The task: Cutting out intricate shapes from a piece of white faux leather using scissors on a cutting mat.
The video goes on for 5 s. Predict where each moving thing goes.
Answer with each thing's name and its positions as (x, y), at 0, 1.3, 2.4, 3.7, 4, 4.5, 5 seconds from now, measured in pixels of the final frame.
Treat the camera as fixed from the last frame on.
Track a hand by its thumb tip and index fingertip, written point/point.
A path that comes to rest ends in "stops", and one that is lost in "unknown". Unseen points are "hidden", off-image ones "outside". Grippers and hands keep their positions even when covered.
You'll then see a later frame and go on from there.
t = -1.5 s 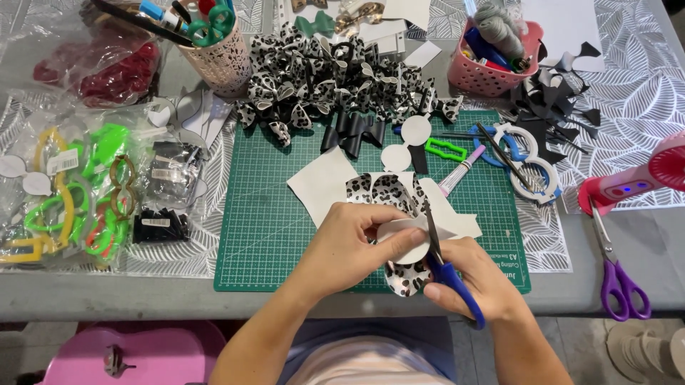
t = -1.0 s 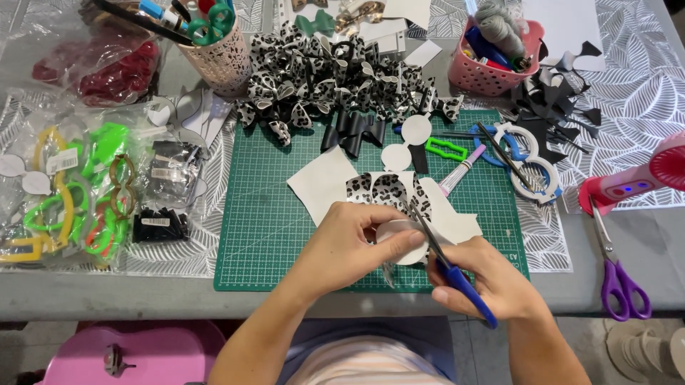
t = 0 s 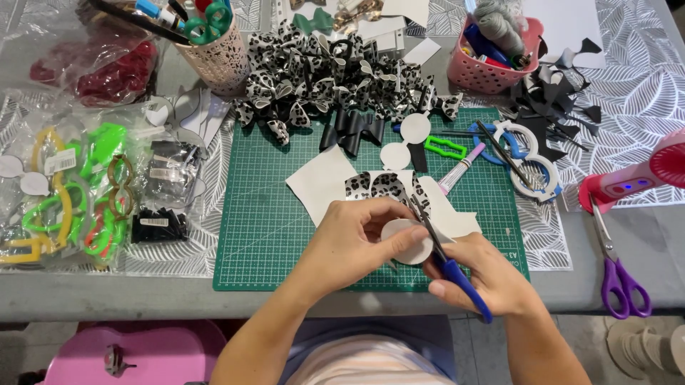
blue-handled scissors: (446, 264) (469, 219) (577, 140) (459, 223) (473, 216) (425, 305) (420, 279)
white double-circle bow cutout: (407, 241) (325, 264) (411, 133) (410, 121) stops
white faux leather sheet with leopard-print side: (377, 190) (377, 190) (377, 190) (373, 213) (387, 208) (388, 199) (376, 201)
left hand: (422, 233)/(417, 231) (314, 227)/(319, 230) (396, 90)/(398, 95) (399, 231)/(386, 218) (424, 229)/(391, 198) (410, 228)/(398, 212) (407, 232)/(392, 215)
right hand: (430, 285)/(442, 283) (438, 228)/(449, 215) (538, 142)/(561, 143) (422, 235)/(441, 236) (435, 228)/(454, 222) (422, 326)/(409, 323) (406, 295)/(406, 290)

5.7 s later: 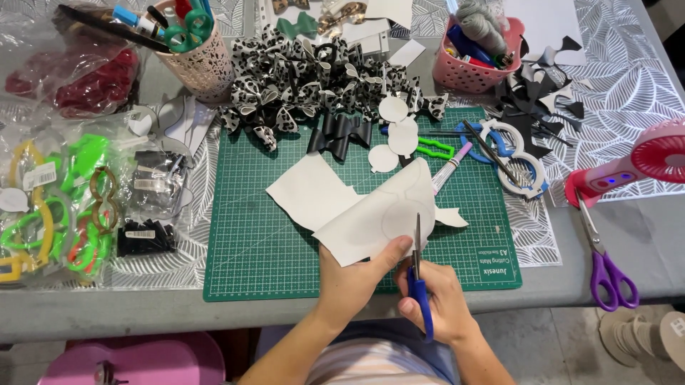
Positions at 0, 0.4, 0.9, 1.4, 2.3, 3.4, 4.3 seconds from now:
blue-handled scissors: (417, 281) (418, 282) (422, 277) (426, 280) (428, 273) (445, 272) (444, 277)
white faux leather sheet with leopard-print side: (366, 211) (365, 214) (369, 217) (373, 222) (378, 217) (386, 230) (384, 229)
left hand: (405, 238)/(390, 214) (364, 221)/(382, 210) (410, 236)/(396, 266) (376, 237)/(396, 232) (416, 223)/(400, 269) (414, 247)/(390, 216) (400, 244)/(406, 246)
right hand: (404, 300)/(410, 299) (405, 302)/(409, 302) (416, 298)/(403, 293) (417, 302)/(407, 295) (421, 289)/(407, 286) (430, 282)/(398, 252) (431, 291)/(418, 297)

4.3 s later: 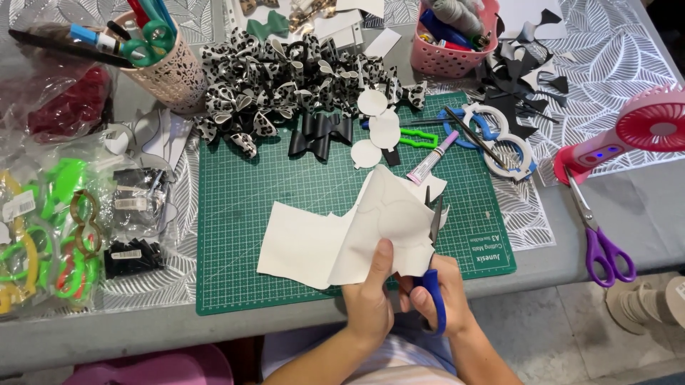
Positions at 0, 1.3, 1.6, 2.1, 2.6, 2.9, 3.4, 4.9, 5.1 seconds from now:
blue-handled scissors: (430, 274) (428, 274) (428, 276) (429, 275) (433, 279) (434, 279) (434, 280) (432, 288) (429, 287)
white faux leather sheet with leopard-print side: (369, 228) (363, 228) (361, 227) (361, 227) (360, 226) (360, 226) (356, 224) stops
left hand: (385, 243)/(393, 243) (395, 241)/(381, 228) (392, 242)/(377, 227) (401, 244)/(387, 233) (399, 245)/(380, 223) (398, 249)/(382, 230) (396, 249)/(374, 222) (393, 252)/(371, 215) (395, 246)/(373, 222)
right hand: (415, 291)/(407, 295) (417, 294)/(412, 295) (418, 298)/(419, 305) (421, 296)/(411, 292) (425, 301)/(426, 307) (429, 304)/(421, 299) (428, 302)/(424, 305) (423, 315)/(426, 316) (425, 314)/(421, 312)

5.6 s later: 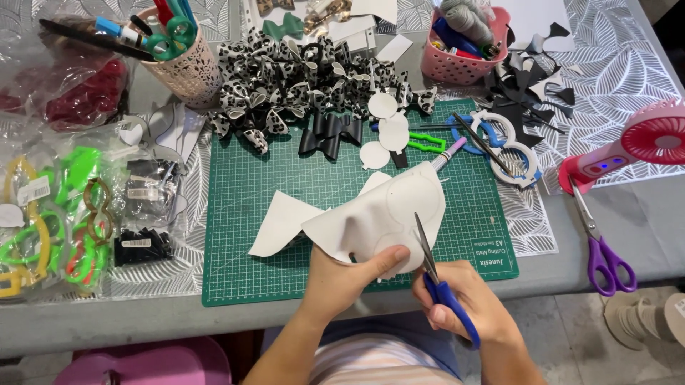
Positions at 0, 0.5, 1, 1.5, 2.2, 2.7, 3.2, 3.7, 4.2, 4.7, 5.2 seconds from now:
blue-handled scissors: (437, 286) (437, 287) (440, 286) (439, 283) (443, 282) (444, 280) (429, 280) (430, 282) (430, 285) (441, 288) (462, 288)
white faux leather sheet with leopard-print side: (364, 219) (367, 222) (366, 223) (369, 224) (370, 226) (372, 223) (369, 224) (371, 225) (370, 227) (378, 228) (382, 208)
left hand: (402, 249)/(380, 216) (404, 257)/(385, 220) (401, 257)/(385, 217) (404, 262)/(389, 219) (407, 265)/(395, 226) (391, 236)/(384, 222) (400, 249)/(379, 220) (405, 252)/(381, 220) (405, 254)/(381, 222) (317, 218)/(380, 206) (390, 229)/(376, 202)
right hand: (431, 309)/(434, 313) (441, 319)/(431, 306) (439, 316)/(441, 309) (443, 313)/(441, 302) (440, 315)/(447, 304) (437, 308)/(448, 303) (395, 294)/(398, 299) (390, 297)/(396, 300) (388, 299)/(399, 302) (412, 298)/(425, 301) (433, 285)/(432, 291)

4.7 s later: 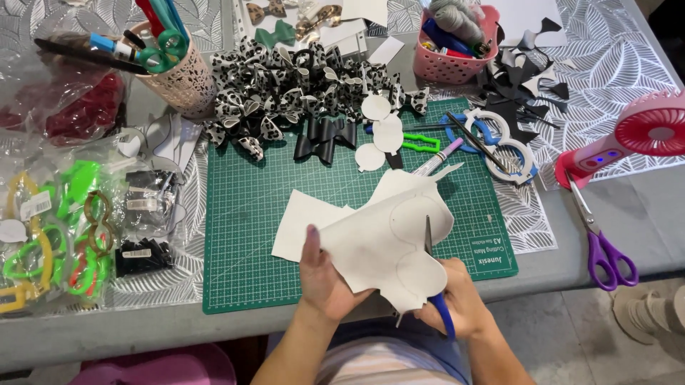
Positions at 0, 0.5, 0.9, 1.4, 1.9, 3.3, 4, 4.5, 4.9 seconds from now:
blue-handled scissors: (437, 291) (458, 290) (456, 288) (447, 219) (447, 227) (445, 227) (444, 233) (448, 237) (447, 242)
white faux leather sheet with leopard-print side: (372, 233) (376, 213) (373, 211) (374, 237) (376, 243) (377, 247) (375, 244) (375, 247) (370, 247)
left hand: (311, 225)/(374, 210) (384, 233)/(370, 207) (382, 239)/(356, 212) (393, 259)/(376, 227) (397, 266)/(382, 237) (391, 272)/(360, 247) (385, 270)/(361, 245) (386, 271)/(363, 242) (381, 270)/(361, 241)
right hand: (408, 301)/(422, 305) (428, 288)/(428, 294) (421, 271)/(423, 277) (440, 289)/(442, 293) (449, 288)/(451, 292) (450, 304)/(455, 308) (447, 298)/(455, 303) (441, 280)/(453, 287) (441, 287)/(457, 294)

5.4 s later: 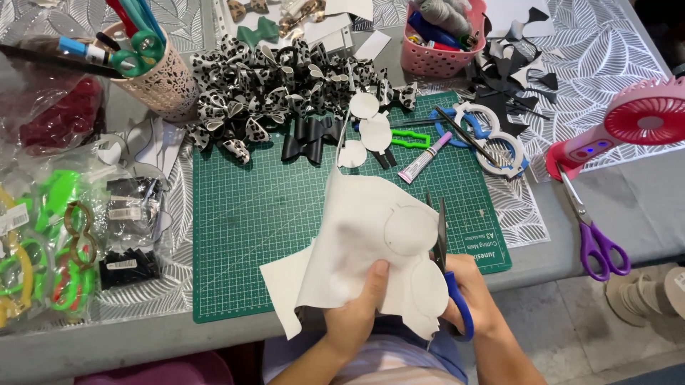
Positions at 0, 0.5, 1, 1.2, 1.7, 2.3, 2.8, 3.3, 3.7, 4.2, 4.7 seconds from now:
blue-handled scissors: (446, 273) (443, 275) (445, 277) (444, 277) (441, 277) (444, 282) (432, 284) (428, 281) (426, 279) (428, 281) (432, 287)
white faux leather sheet with leopard-print side: (360, 244) (356, 242) (351, 237) (351, 237) (349, 237) (347, 235) (345, 226) stops
left hand: (383, 264)/(363, 237) (376, 265)/(365, 244) (368, 261)/(358, 235) (367, 265)/(358, 238) (362, 264)/(349, 236) (357, 261)/(349, 235) (380, 252)/(351, 215) (380, 263)/(349, 215) (377, 262)/(348, 218) (376, 262)/(350, 221) (370, 261)/(348, 208)
right hand: (433, 295)/(441, 293) (437, 295)/(438, 294) (434, 301)/(438, 316) (440, 303)/(434, 314) (438, 300)/(428, 304) (436, 307)/(442, 314) (426, 312)/(428, 314) (425, 307)/(418, 300) (423, 307)/(419, 303) (423, 308)/(428, 310) (424, 315)/(430, 314)

